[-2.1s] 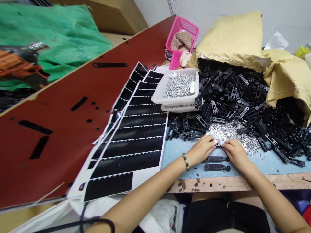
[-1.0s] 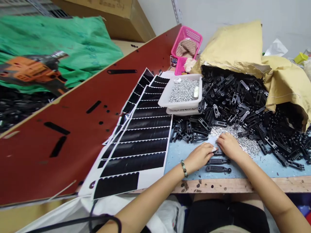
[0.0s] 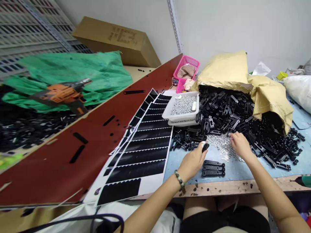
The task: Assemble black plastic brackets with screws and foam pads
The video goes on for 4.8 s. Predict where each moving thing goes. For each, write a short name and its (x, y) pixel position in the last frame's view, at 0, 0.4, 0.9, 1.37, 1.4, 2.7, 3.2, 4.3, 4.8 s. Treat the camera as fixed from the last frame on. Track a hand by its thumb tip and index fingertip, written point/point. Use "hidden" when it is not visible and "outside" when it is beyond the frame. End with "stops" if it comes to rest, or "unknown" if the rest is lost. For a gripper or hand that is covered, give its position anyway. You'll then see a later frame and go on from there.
black plastic bracket: (205, 148) (201, 148) (214, 144) (222, 143) (222, 143) (219, 155) (216, 161) stops
black plastic bracket: hidden hidden hidden hidden hidden hidden (236, 139) (232, 143) (230, 140)
left hand: (205, 152)/(208, 145) (205, 150)/(204, 146) (217, 146)/(217, 143) (227, 147)/(226, 143) (227, 147)/(225, 143) (216, 154)/(220, 153) (216, 153)/(220, 150) (235, 143)/(235, 141) (233, 144)/(230, 143)
right hand: (228, 140)/(225, 138) (265, 124)/(267, 120) (266, 121)/(265, 121) (226, 144)/(225, 144) (227, 144)/(225, 144) (223, 156)/(220, 155) (242, 140)/(238, 136) (241, 148)/(239, 143) (262, 133)/(259, 127)

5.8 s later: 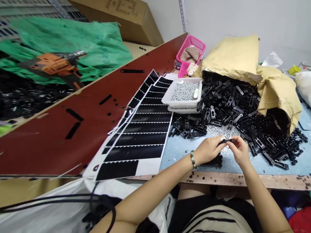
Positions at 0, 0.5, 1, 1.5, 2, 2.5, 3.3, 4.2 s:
black plastic bracket: (223, 142) (211, 137) (216, 148) stops
left hand: (225, 144)/(222, 147) (214, 139)/(216, 137) (217, 145)/(219, 145) (233, 137)/(234, 135) (222, 132)/(226, 133) (215, 149)/(215, 153) (233, 138)/(234, 137) (213, 146)/(213, 146)
right hand: (228, 142)/(229, 141) (220, 145)/(222, 145) (221, 150)/(220, 149) (241, 138)/(239, 136) (232, 141)/(231, 138) (219, 146)/(218, 149) (239, 135)/(237, 137) (218, 156)/(216, 159)

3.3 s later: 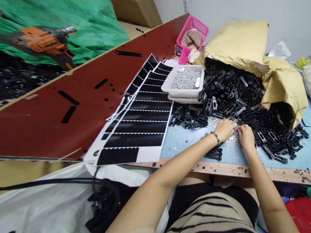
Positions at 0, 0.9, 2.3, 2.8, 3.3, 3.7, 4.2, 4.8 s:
black plastic bracket: (213, 157) (213, 157) (209, 152) (214, 157) (214, 153) (214, 153) (214, 153) hidden
green electric screwdriver: hidden hidden hidden hidden (290, 163) (259, 135) (246, 128) (238, 135)
left hand: (233, 130)/(235, 129) (213, 137)/(213, 137) (210, 154)/(210, 154) (215, 156)/(216, 160) (213, 157)/(213, 134) (215, 156)/(215, 136) stops
right hand: (239, 128)/(237, 130) (217, 147)/(215, 151) (214, 149)/(212, 151) unknown

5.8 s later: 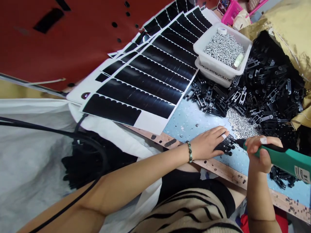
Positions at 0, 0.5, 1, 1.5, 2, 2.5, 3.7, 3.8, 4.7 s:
green electric screwdriver: (282, 159) (276, 151) (281, 165) (279, 178) (284, 186) (273, 208) outside outside hidden
sheet of black foam pads: (146, 78) (146, 78) (146, 78) (146, 78) (146, 78) (146, 78) (146, 78) (146, 78) (151, 71)
left hand: (224, 153)/(231, 134) (224, 153)/(231, 135) (225, 153)/(231, 135) (225, 153)/(231, 135) (225, 153)/(231, 134) (225, 153)/(231, 134) (232, 154)/(237, 130) (241, 155)/(244, 131) (176, 109)/(169, 89)
right hand: (261, 146)/(261, 143) (247, 143)/(250, 140) (254, 153)/(255, 150) (251, 166)/(250, 159) (257, 172)/(256, 166) (244, 189)/(243, 180) outside (292, 210)/outside (268, 156)/(279, 149)

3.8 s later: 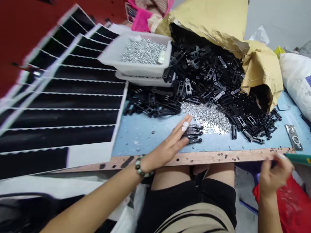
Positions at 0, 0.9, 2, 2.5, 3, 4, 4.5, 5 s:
sheet of black foam pads: (70, 104) (57, 108) (58, 124) (30, 109) (23, 108) (35, 117) (17, 155) (79, 134)
strip of black foam pads: (33, 162) (33, 162) (79, 170) (94, 146) (104, 138) (128, 144) (145, 157) (168, 152)
left hand: (190, 137)/(194, 117) (115, 133)/(95, 117) outside outside/(15, 179) outside (25, 179)/(56, 172) outside/(125, 170) (146, 169)/(162, 155)
right hand: (265, 157)/(279, 150) (230, 127)/(238, 116) (100, 126)/(110, 119) (57, 169)/(34, 162) (24, 182)/(37, 154) outside/(32, 168) (67, 179)/(83, 180) (165, 148)/(156, 139)

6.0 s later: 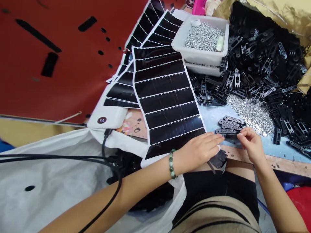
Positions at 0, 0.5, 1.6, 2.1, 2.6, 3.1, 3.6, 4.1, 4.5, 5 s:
strip of black foam pads: (218, 159) (219, 160) (214, 140) (214, 144) (218, 143) (217, 145) (217, 144) (218, 140) (212, 132) (216, 131)
left hand: (216, 150)/(217, 154) (218, 151)/(220, 153) (219, 140)/(223, 136) (210, 140)/(220, 136) (213, 138)/(222, 134) (211, 139)/(221, 135) (210, 139)/(221, 136) (209, 140)/(222, 133) (215, 133)/(220, 122) (222, 133)/(223, 125)
right hand: (238, 134)/(240, 140) (237, 134)/(238, 140) (231, 138)/(237, 129) (234, 131)/(234, 132) (229, 129)/(228, 131) (228, 129)/(229, 131) (228, 129)/(228, 131) (229, 130)/(233, 128) (226, 136)/(225, 132) (222, 140)/(224, 133)

